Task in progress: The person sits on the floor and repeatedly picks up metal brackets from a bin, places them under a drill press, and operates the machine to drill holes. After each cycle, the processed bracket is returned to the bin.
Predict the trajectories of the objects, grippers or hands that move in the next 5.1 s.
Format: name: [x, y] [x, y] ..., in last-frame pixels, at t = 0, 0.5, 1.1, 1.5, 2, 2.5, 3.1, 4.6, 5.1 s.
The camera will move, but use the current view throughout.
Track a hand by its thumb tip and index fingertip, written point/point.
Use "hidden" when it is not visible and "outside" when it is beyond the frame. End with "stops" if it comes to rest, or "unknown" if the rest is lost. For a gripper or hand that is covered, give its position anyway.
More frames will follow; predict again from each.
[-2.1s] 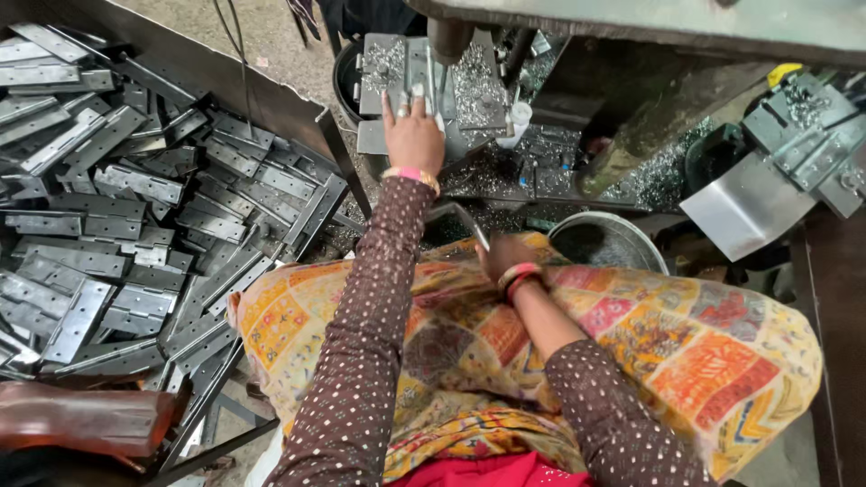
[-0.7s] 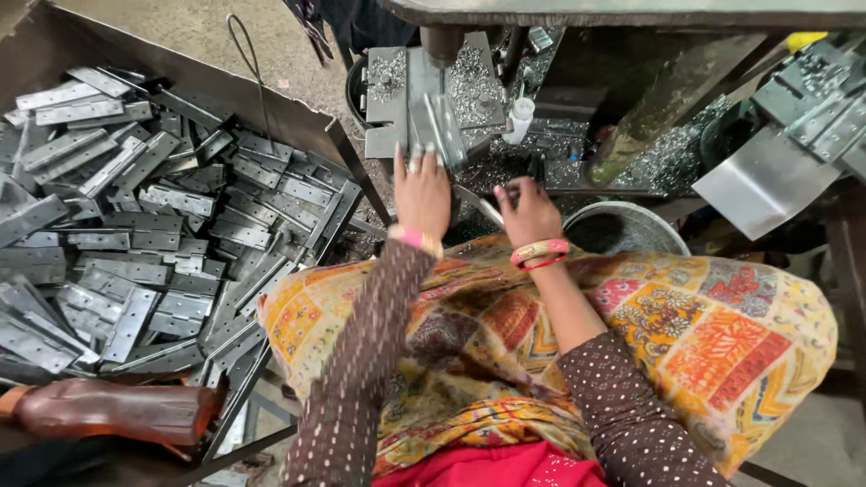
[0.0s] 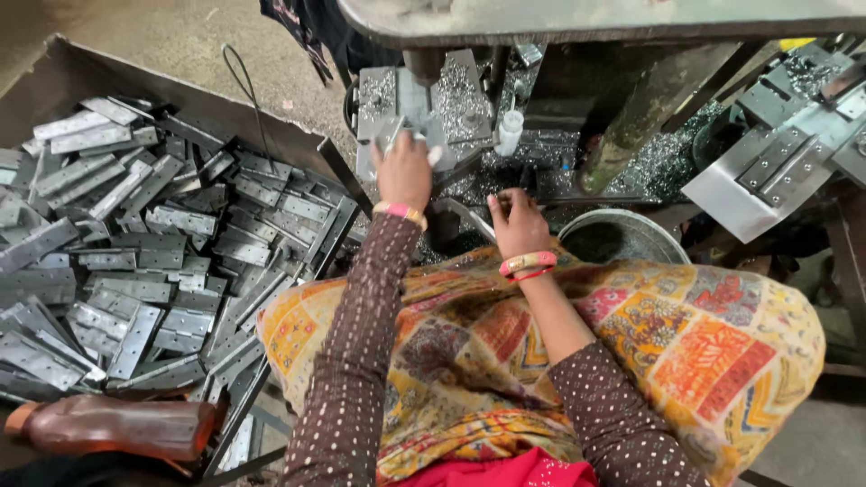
bent metal lever handle: [471, 218] [467, 212] [474, 220] [476, 227] [474, 217] [475, 221] [472, 219] [464, 201] [472, 213]
steel hinge bracket: [403, 138] [422, 131] [424, 122] [426, 102] [423, 103] [425, 103] [404, 78] [422, 82] [422, 82]
left hand: [418, 148]/[417, 143] [435, 164]/[421, 159] [426, 160]/[418, 157] [429, 152]/[421, 147] [431, 154]/[424, 155] [432, 153]/[426, 148] [423, 137]/[414, 136] [266, 292]/[256, 277] [255, 282]/[252, 278]
right hand: [491, 194]/[505, 196] [478, 220]/[500, 215] [484, 246]/[499, 251] [483, 251]/[495, 252] [485, 244]/[502, 240] [484, 248]/[503, 250] [484, 250]/[501, 243] [488, 210]/[507, 198] [489, 223]/[508, 212]

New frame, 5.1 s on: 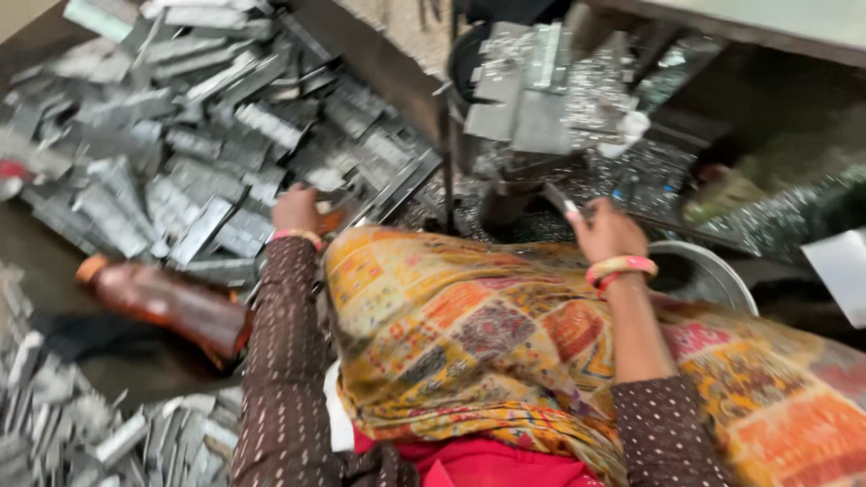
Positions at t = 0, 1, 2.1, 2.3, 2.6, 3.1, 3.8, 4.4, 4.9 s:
bent metal lever handle: [556, 199] [560, 197] [556, 203] [544, 221] [548, 219] [548, 216] [549, 209] [548, 221] [562, 200]
steel hinge bracket: [329, 206] [548, 127] [548, 104] [547, 101] [546, 99] [551, 70] [557, 47] [562, 47] [550, 107]
left hand: [320, 199]/[317, 193] [517, 153]/[526, 125] [536, 141]/[526, 131] [536, 140]/[526, 131] [533, 145]/[526, 131] [540, 129]/[531, 109] [540, 117]/[531, 119] [538, 102]/[536, 97] [536, 155]/[530, 147]
right hand: [572, 214]/[593, 209] [567, 213]/[586, 211] [559, 233]/[579, 234] [554, 252]/[566, 256] [552, 247]/[567, 252] [547, 255]/[557, 262] [553, 245]/[567, 252] [551, 247]/[566, 255] [589, 189]/[608, 189]

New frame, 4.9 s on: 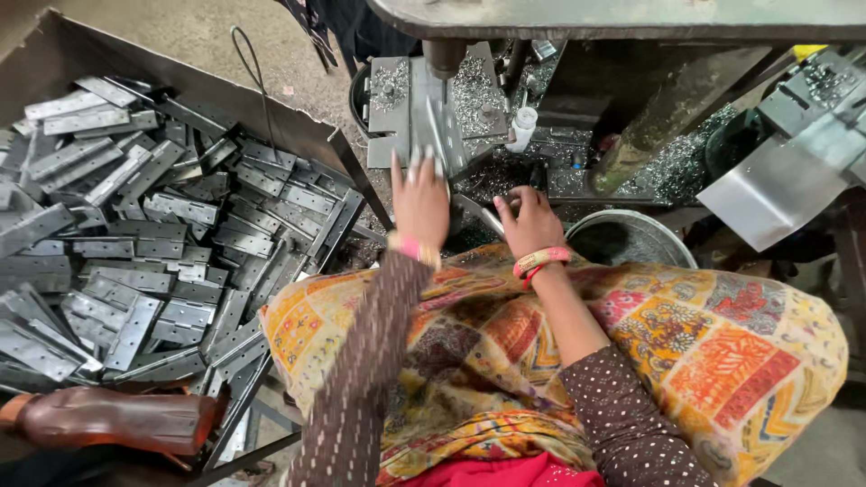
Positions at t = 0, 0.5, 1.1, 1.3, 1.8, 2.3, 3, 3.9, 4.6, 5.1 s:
bent metal lever handle: [479, 212] [479, 215] [481, 214] [481, 216] [479, 223] [480, 232] [478, 226] [484, 222] [476, 196] [479, 210]
steel hinge bracket: [436, 135] [424, 123] [438, 139] [434, 120] [432, 123] [434, 108] [434, 95] [430, 80] stops
steel hinge bracket: hidden hidden hidden hidden hidden hidden hidden hidden [252, 299] [261, 211]
left hand: [442, 179]/[436, 173] [427, 143]/[420, 136] [451, 173]/[434, 163] [447, 156]/[431, 150] [437, 158]/[426, 142] [439, 157]/[428, 154] [440, 148]/[433, 143] [385, 162]/[381, 143] [257, 323]/[251, 307] [236, 216]/[229, 193]
right hand: [498, 196]/[516, 191] [499, 202]/[518, 195] [493, 204]/[511, 200] [483, 239]/[507, 233] [484, 248]/[502, 250] [489, 256]/[505, 259] [488, 250]/[506, 250] [488, 245]/[509, 234] [490, 216]/[511, 197] [486, 233]/[509, 218]

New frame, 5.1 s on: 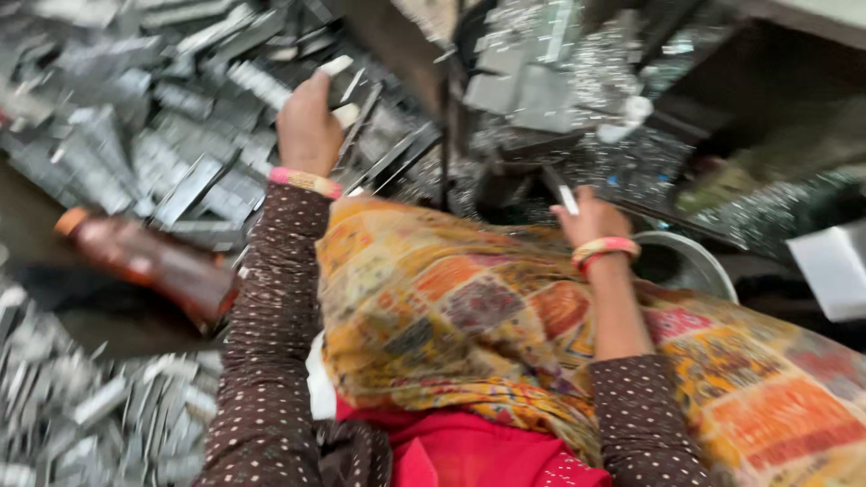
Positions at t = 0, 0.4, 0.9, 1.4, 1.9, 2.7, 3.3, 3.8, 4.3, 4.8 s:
bent metal lever handle: [556, 184] [555, 193] [537, 212] [554, 192] [552, 188] [552, 191] [554, 191] [540, 204] [572, 193] [564, 189]
steel hinge bracket: [349, 108] [530, 109] [541, 91] [548, 69] [546, 65] [558, 49] [559, 44] [556, 32] [552, 128] [524, 71]
left hand: [324, 105]/[327, 78] [530, 150]/[517, 134] [537, 120]/[527, 103] [539, 109]/[532, 100] [536, 103]/[525, 103] [545, 98]/[538, 99] [543, 99]/[535, 101] [541, 79]/[532, 85] [539, 148]/[534, 144] [533, 108]/[526, 105]
right hand: [555, 209]/[583, 202] [554, 213]/[576, 209] [543, 236]/[558, 237] [556, 224]/[574, 223] [551, 217]/[569, 220] [555, 224]/[573, 226] [555, 224]/[571, 227] [543, 236]/[558, 249] [597, 177]/[612, 178] [595, 174]/[611, 176]

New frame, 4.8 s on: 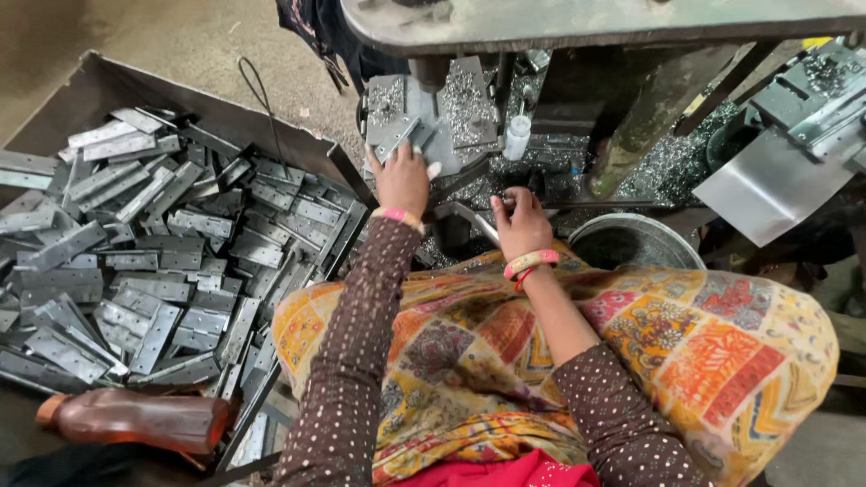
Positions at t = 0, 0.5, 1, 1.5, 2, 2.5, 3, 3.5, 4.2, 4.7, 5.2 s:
bent metal lever handle: [475, 219] [475, 220] [479, 233] [476, 234] [475, 217] [478, 230] [478, 220] [479, 211] [478, 223] [471, 225] [477, 244]
steel hinge bracket: [403, 137] [425, 143] [421, 135] [418, 116] [422, 109] [420, 110] [396, 85] [411, 90] stops
steel hinge bracket: hidden hidden hidden hidden hidden hidden hidden hidden [249, 272] [423, 162] [426, 145]
left hand: [423, 163]/[417, 162] [434, 174]/[423, 175] [431, 173]/[421, 175] [431, 158]/[419, 144] [434, 151]/[429, 156] [431, 159]/[428, 161] [425, 131]/[414, 131] [252, 270]/[253, 268] [243, 283]/[239, 270] [444, 189]/[422, 178] [434, 171]/[421, 163]
right hand: [494, 198]/[510, 194] [486, 206]/[505, 201] [489, 257]/[507, 257] [489, 254]/[503, 253] [484, 244]/[503, 241] [484, 251]/[502, 252] [495, 256]/[510, 253] [490, 226]/[511, 206] [485, 241]/[508, 226] [480, 245]/[501, 233] [488, 263]/[506, 262]

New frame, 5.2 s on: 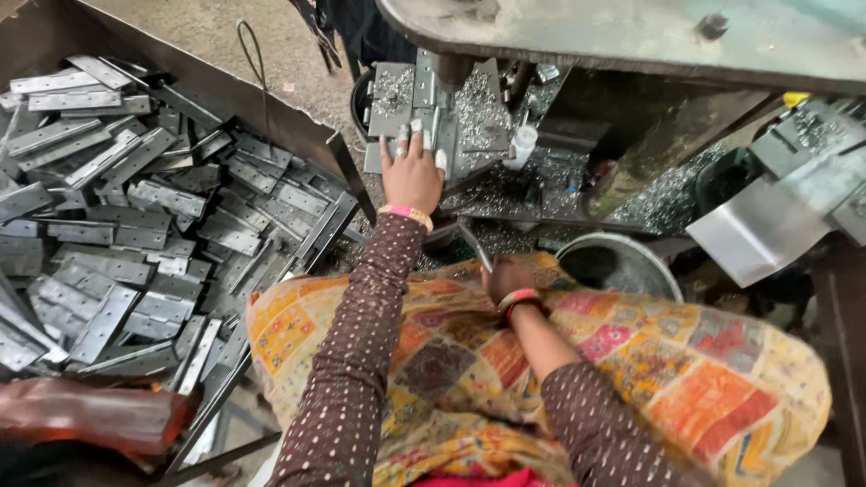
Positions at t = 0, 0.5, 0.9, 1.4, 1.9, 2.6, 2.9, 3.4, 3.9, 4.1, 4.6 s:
bent metal lever handle: [471, 239] [476, 218] [472, 231] [477, 216] [473, 215] [475, 213] [477, 227] [473, 226] [471, 214] stops
steel hinge bracket: [434, 134] [436, 114] [431, 109] [437, 107] [437, 134] [435, 95] [438, 85] [440, 83] [437, 101] [447, 154] [428, 107]
left hand: [440, 162]/[427, 152] [437, 147]/[431, 143] [438, 151]/[429, 146] [442, 150]/[432, 146] [454, 174]/[436, 182] [440, 134]/[434, 148] [443, 132]/[437, 139] [434, 122]/[431, 128] [438, 143]/[432, 145] [442, 184]/[438, 170] [431, 121]/[426, 115]
right hand: [480, 260]/[497, 261] [486, 246]/[502, 245] [480, 256]/[497, 256] [489, 246]/[505, 240] [476, 246]/[500, 239] [483, 241]/[502, 239] [484, 263]/[497, 262] [486, 257]/[503, 258] [487, 219]/[511, 214] [501, 195]/[517, 193] [500, 198]/[516, 197]

